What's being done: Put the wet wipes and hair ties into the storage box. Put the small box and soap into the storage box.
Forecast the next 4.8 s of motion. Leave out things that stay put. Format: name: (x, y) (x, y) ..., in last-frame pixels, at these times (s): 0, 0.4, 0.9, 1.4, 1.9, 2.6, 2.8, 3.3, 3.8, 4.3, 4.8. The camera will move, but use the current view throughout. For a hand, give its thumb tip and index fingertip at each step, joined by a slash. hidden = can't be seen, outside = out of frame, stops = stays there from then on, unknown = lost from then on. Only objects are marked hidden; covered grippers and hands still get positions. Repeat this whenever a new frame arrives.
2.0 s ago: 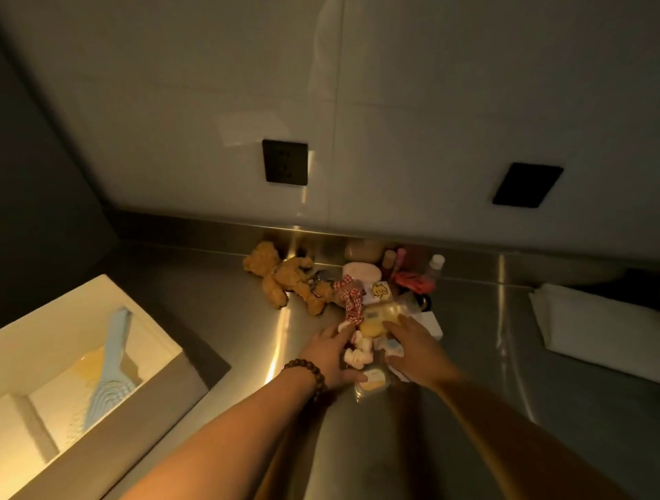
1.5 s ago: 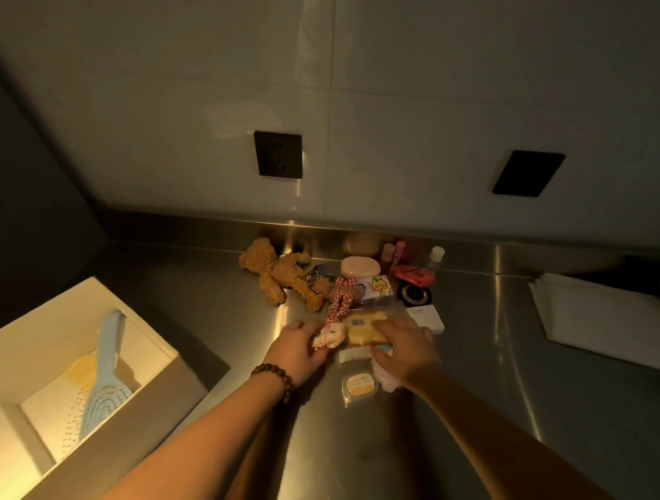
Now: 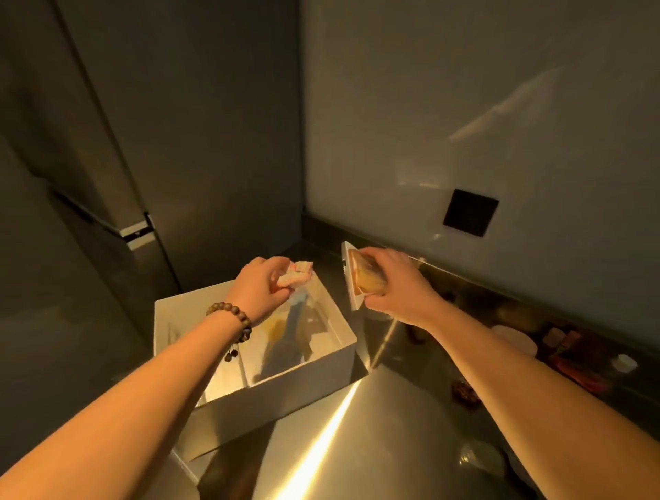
pale pink hair tie: (295, 274) (272, 317) (271, 330) hidden hidden hidden hidden hidden hidden hidden hidden
yellow wet wipes pack: (362, 275) (308, 276) (288, 278) (247, 319) (268, 322) (260, 323) stops
small clear box with yellow label: (482, 457) (482, 457) (482, 457) (482, 457) (482, 457) (482, 457) (482, 457) (478, 455) (468, 402) (333, 292) (198, 308)
pastel pink and blue packet: (533, 457) (533, 457) (533, 457) (533, 457) (533, 457) (533, 457) (533, 457) (525, 462) (521, 433) (389, 302) (233, 314)
left hand: (292, 286)/(290, 260) (262, 325)/(268, 297) (255, 349)/(274, 321) (230, 326)/(226, 293) (270, 344)/(255, 309) (329, 308)/(324, 272) (406, 330)/(403, 291) (505, 478)/(491, 405) (493, 418)/(485, 389) (353, 304)/(337, 274) (203, 317)/(190, 292)
right hand: (361, 299)/(360, 249) (310, 298)/(306, 250) (291, 298)/(285, 253) (251, 331)/(244, 295) (273, 332)/(270, 304) (350, 290)/(344, 270) (436, 319)/(427, 297) (517, 482)/(524, 428) (513, 446)/(524, 402) (380, 315)/(390, 279) (227, 330)/(229, 290)

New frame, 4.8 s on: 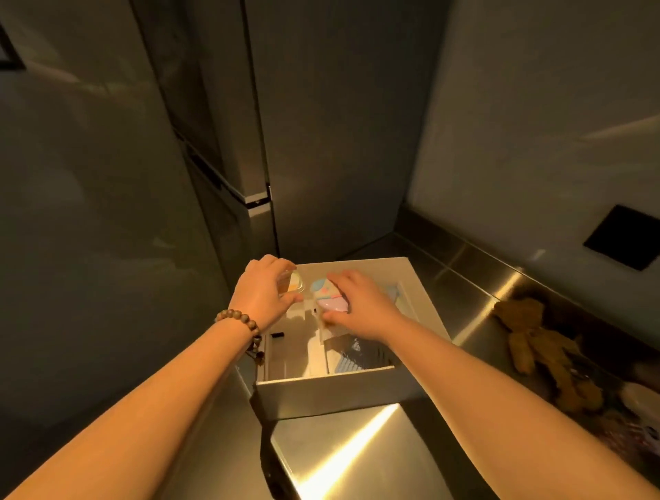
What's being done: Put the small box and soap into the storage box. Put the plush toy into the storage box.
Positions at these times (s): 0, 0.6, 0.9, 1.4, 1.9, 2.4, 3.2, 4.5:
small clear box with yellow label: (294, 281) (261, 283) (275, 279) (279, 287) (281, 299) hidden hidden hidden
pastel pink and blue packet: (329, 296) (291, 308) (299, 310) stops
brown teddy bear: (547, 350) (547, 350) (547, 350) (547, 350) (547, 350) (547, 350) (547, 350) (541, 383)
small plush toy in red checks: (625, 433) (625, 433) (625, 433) (625, 433) (625, 433) (625, 433) (625, 433) (581, 491)
left hand: (303, 292)/(295, 266) (274, 293)/(268, 267) (291, 295)/(283, 262) (292, 303)/(283, 266) (284, 325)/(265, 271) (284, 321)/(268, 274) (534, 348)/(511, 307) (569, 458)/(561, 413)
right hand: (322, 310)/(328, 271) (281, 305)/(287, 280) (274, 271)/(279, 262) (283, 273)/(284, 263) (277, 313)/(282, 282) (269, 310)/(265, 287) (540, 366)/(537, 340) (576, 477)/(588, 425)

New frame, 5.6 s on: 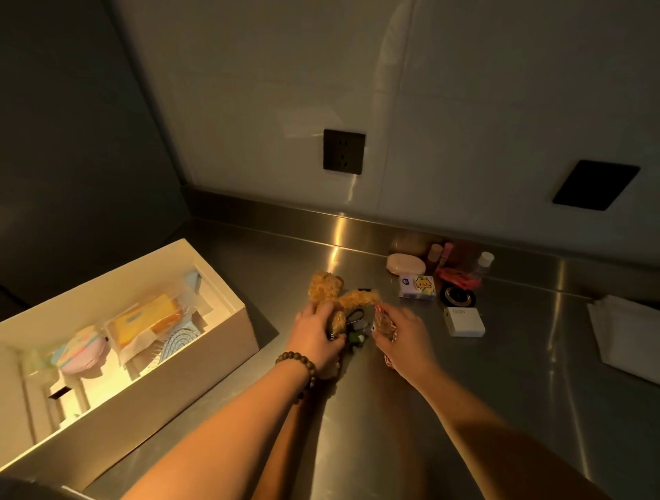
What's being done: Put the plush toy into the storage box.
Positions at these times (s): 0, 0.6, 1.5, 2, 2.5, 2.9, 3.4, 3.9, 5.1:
brown teddy bear: (334, 307) (218, 191) (124, 331) (186, 330) (196, 337) (187, 330) stops
small plush toy in red checks: (385, 328) (302, 229) (161, 289) (192, 273) (184, 279) (98, 324) (95, 392) (78, 405) (86, 393)
left hand: (346, 333)/(344, 306) (234, 223)/(225, 185) (118, 359)/(117, 336) (174, 349)/(177, 312) (173, 358)/(189, 333) (91, 316)/(80, 280) (20, 384)/outside (20, 389)/outside (218, 280)/(187, 243)
right hand: (373, 330)/(377, 301) (283, 231)/(283, 192) (149, 296)/(141, 263) (180, 281)/(172, 248) (175, 288)/(162, 255) (92, 305)/(96, 285) (68, 392)/(79, 366) (80, 415)/(80, 400) (226, 304)/(222, 268)

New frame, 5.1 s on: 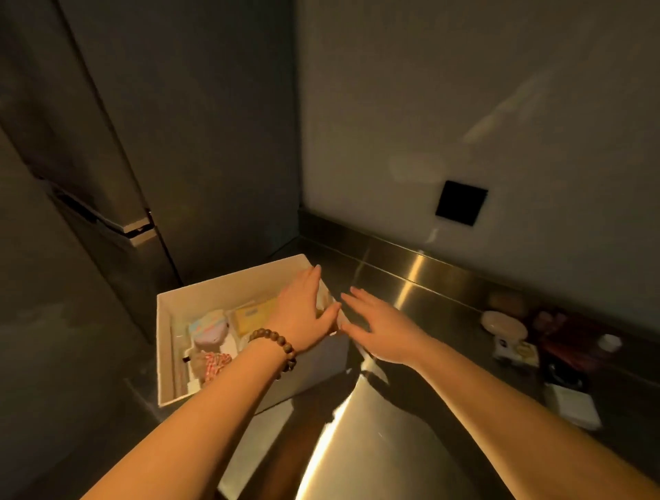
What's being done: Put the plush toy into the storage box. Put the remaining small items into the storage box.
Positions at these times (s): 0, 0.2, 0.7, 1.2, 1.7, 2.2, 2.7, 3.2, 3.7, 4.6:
cartoon tissue pack: (516, 352) (516, 352) (516, 352) (523, 361) (462, 385) (431, 380) (423, 377) (418, 375) (354, 293) (240, 347)
round black compact: (565, 375) (565, 375) (565, 375) (563, 376) (496, 395) (467, 389) (465, 387) (466, 386) (399, 303) (265, 292)
small white square box: (573, 406) (573, 406) (573, 406) (555, 400) (497, 432) hidden hidden hidden hidden hidden
left hand: (339, 298)/(318, 260) (419, 313)/(401, 273) (523, 368)/(512, 324) (523, 380)/(527, 347) (467, 400)/(465, 373) (439, 394)/(417, 367) (431, 388)/(406, 368) (426, 388)/(401, 367) (361, 306)/(338, 287) (223, 345)/(245, 327)
right hand: (340, 320)/(340, 287) (428, 335)/(430, 305) (538, 382)/(575, 354) (537, 393)/(556, 367) (480, 427)/(486, 388) (453, 398)/(467, 375) (457, 399)/(463, 379) (451, 394)/(464, 375) (385, 318)/(394, 293) (263, 308)/(264, 278)

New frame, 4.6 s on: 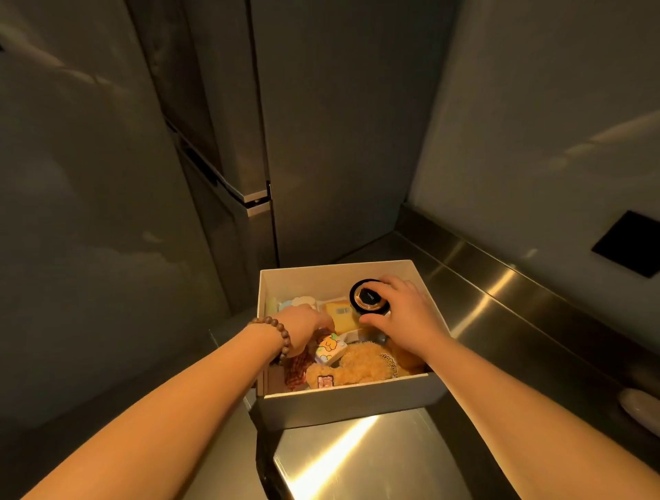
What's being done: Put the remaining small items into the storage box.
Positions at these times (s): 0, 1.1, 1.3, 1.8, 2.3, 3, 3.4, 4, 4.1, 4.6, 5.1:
round black compact: (369, 297) (351, 306) (354, 307) (355, 304) (363, 300) stops
pink oval soap: (641, 410) (641, 410) (641, 410) (641, 410) (641, 410) (641, 410) (652, 418) (641, 426) (640, 430) (612, 445) (548, 415)
small clear bottle with white cap: outside outside outside outside outside outside outside outside outside outside (647, 447)
left hand: (310, 337)/(334, 324) (344, 320)/(345, 288) (350, 330)/(353, 291) (365, 334)/(360, 296) (378, 323)/(370, 287) (640, 413)/(625, 371) outside outside outside (646, 480)/(627, 432) (581, 451)/(558, 398)
right hand: (361, 312)/(367, 279) (351, 327)/(348, 284) (364, 330)/(354, 291) (385, 316)/(374, 281) (393, 314)/(392, 278) outside outside outside outside outside (617, 440)/(619, 431)

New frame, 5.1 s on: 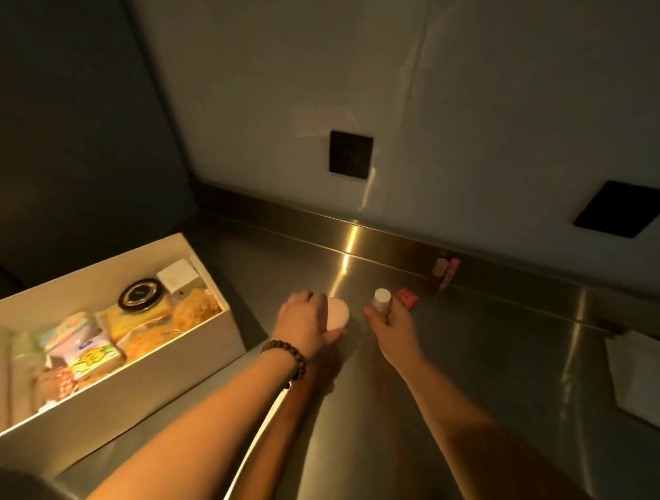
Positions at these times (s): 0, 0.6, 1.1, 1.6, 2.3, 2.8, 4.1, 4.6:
pink oval soap: (333, 313) (117, 291) (125, 310) (126, 310) (108, 306) (108, 306) hidden hidden
small clear bottle with white cap: (382, 303) (169, 242) (155, 265) (147, 284) (154, 314) hidden hidden (165, 309)
red packet: (406, 299) (406, 299) (406, 299) (406, 299) (406, 299) (406, 299) (390, 293) (379, 278)
left hand: (345, 328)/(328, 297) (119, 307)/(96, 279) (117, 330)/(130, 293) (129, 319)/(129, 288) (134, 317)/(141, 314) (235, 268)/(229, 238) (395, 298)/(383, 289) (383, 284)/(372, 274)
right hand: (364, 308)/(368, 301) (149, 255)/(160, 233) (145, 270)/(154, 245) (144, 291)/(134, 262) (168, 305)/(158, 301) (241, 266)/(235, 233) (436, 273)/(447, 275) (425, 270)/(430, 265)

